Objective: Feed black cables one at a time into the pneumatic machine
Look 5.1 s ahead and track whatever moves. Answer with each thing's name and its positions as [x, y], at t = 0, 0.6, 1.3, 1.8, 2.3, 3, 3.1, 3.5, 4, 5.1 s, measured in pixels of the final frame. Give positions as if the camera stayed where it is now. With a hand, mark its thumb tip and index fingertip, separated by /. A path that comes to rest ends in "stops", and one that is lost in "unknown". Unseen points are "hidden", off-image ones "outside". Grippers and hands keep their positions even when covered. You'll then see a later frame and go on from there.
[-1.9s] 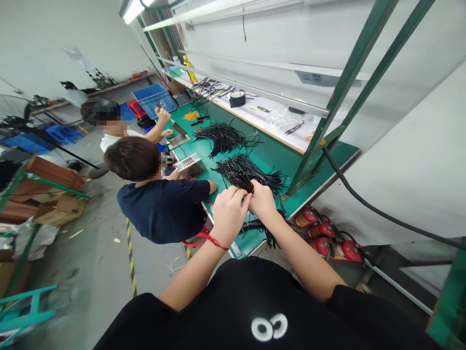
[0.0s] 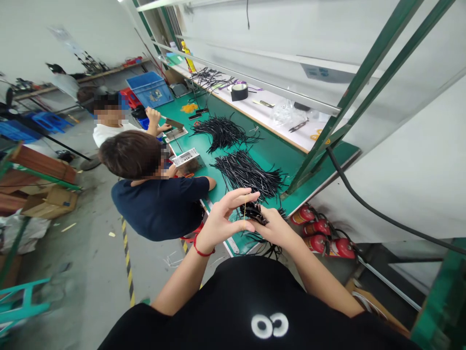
bundle of black cables: [258, 222] [257, 237] [258, 234] [247, 227] [242, 234] [146, 264] [144, 264] [105, 258] [91, 247] [241, 225]
yellow rubber band: [245, 211] hidden hidden [242, 215] [239, 229] [159, 243] [157, 243] [142, 243] [124, 242] [245, 224]
left hand: [255, 231]/[250, 191] [258, 221]/[260, 225] [255, 201]/[250, 207] [226, 203]/[239, 168] [246, 219]/[242, 216] [109, 226]/[137, 225] [117, 229]/[138, 235] [95, 230]/[110, 230] [53, 257]/[100, 236] [219, 224]/[217, 224]
right hand: [245, 221]/[249, 221] [237, 234]/[237, 228] [233, 227]/[242, 231] [232, 239]/[244, 239] [225, 250]/[235, 250] [178, 268]/[184, 261] [172, 269]/[176, 260] [154, 275]/[164, 267] [160, 267]/[169, 263] [263, 223]/[265, 218]

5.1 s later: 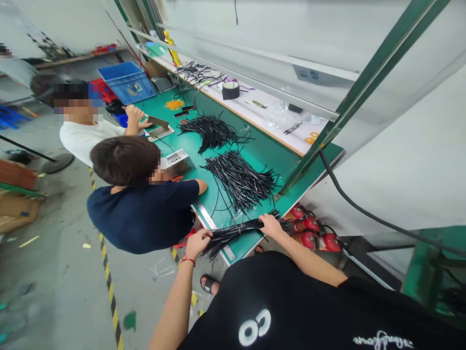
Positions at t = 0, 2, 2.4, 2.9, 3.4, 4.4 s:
yellow rubber band: hidden hidden [270, 151] [256, 196] [262, 228] hidden
left hand: [213, 231]/[211, 231] [239, 244]/[245, 229] [231, 228]/[238, 223] [257, 194]/[256, 197] [262, 229]/[263, 235] [293, 203]/[290, 203]

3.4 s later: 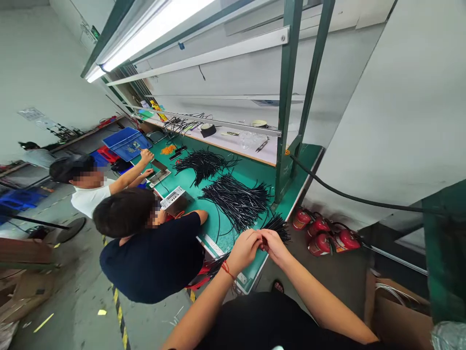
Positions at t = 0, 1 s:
left hand: [260, 241]/[263, 246] [279, 208]/[278, 209]
right hand: [256, 228]/[260, 238] [293, 260]/[290, 267]

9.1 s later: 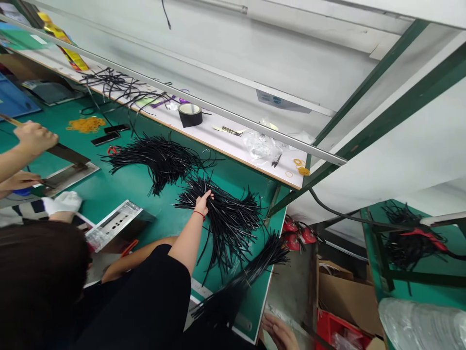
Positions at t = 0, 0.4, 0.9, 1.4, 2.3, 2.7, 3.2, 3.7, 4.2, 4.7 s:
bundle of black cables: [208, 201] [209, 202] [198, 205] [284, 314] outside [320, 339] outside outside outside outside
left hand: [210, 183]/[210, 181] [214, 184]/[217, 189] [218, 196]/[211, 206] [326, 326]/[303, 309] outside/[342, 335] outside [322, 337]/[338, 333] [321, 326]/[335, 324] [310, 334]/[329, 345] outside
right hand: [273, 325]/[266, 317] [274, 324]/[266, 312] [276, 294]/[270, 283] outside/[251, 287] outside [342, 341]/[307, 342] [327, 332]/[303, 339] outside/[311, 349] outside outside

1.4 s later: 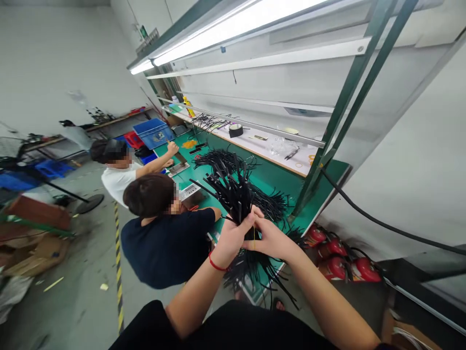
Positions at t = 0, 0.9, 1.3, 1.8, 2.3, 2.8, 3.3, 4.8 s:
bundle of black cables: [246, 219] [267, 265] [277, 262] [277, 265] [277, 267] [273, 267] [270, 264] [269, 263]
left hand: [255, 211]/[256, 218] [280, 254]/[270, 229] [280, 264]/[260, 229] [263, 235]/[270, 230] [267, 233]/[271, 228] [257, 232]/[263, 235] [246, 223]/[248, 217] [257, 243]/[251, 233]
right hand: [242, 246]/[237, 210] [269, 286]/[259, 285] [286, 258]/[273, 270] [282, 257]/[272, 270] [280, 265]/[274, 275] [274, 272]/[269, 282] [272, 276]/[267, 285] [265, 273]/[262, 280]

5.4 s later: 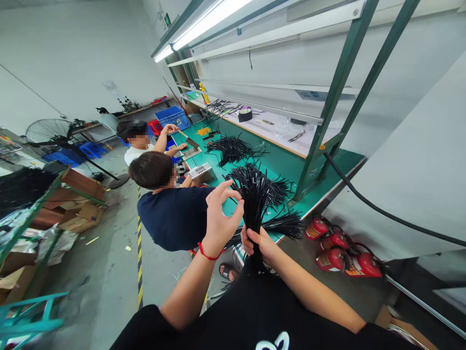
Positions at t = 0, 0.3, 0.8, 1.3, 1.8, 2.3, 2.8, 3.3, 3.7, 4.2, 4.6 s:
bundle of black cables: [253, 224] [253, 226] [259, 228] [262, 226] [262, 225] [261, 227] [265, 226] [264, 228] [262, 229] [261, 233] [263, 236]
left hand: [239, 200]/[236, 187] [226, 190]/[224, 188] [216, 191]/[203, 177] [253, 198]/[253, 196] [240, 183]/[239, 184] [251, 194]/[250, 187] [253, 198]/[256, 194] [253, 198]/[257, 195] [238, 187]/[241, 186] [245, 193]/[252, 192] [253, 205]/[257, 204]
right hand: [247, 230]/[247, 239] [249, 233]/[248, 241] [255, 239]/[253, 244] [262, 231]/[259, 242] [262, 231]/[257, 241] [262, 234]/[257, 243] [265, 232]/[260, 241] [263, 233]/[259, 242] [260, 235]/[255, 242] [259, 242]/[257, 249] [262, 244]/[259, 251]

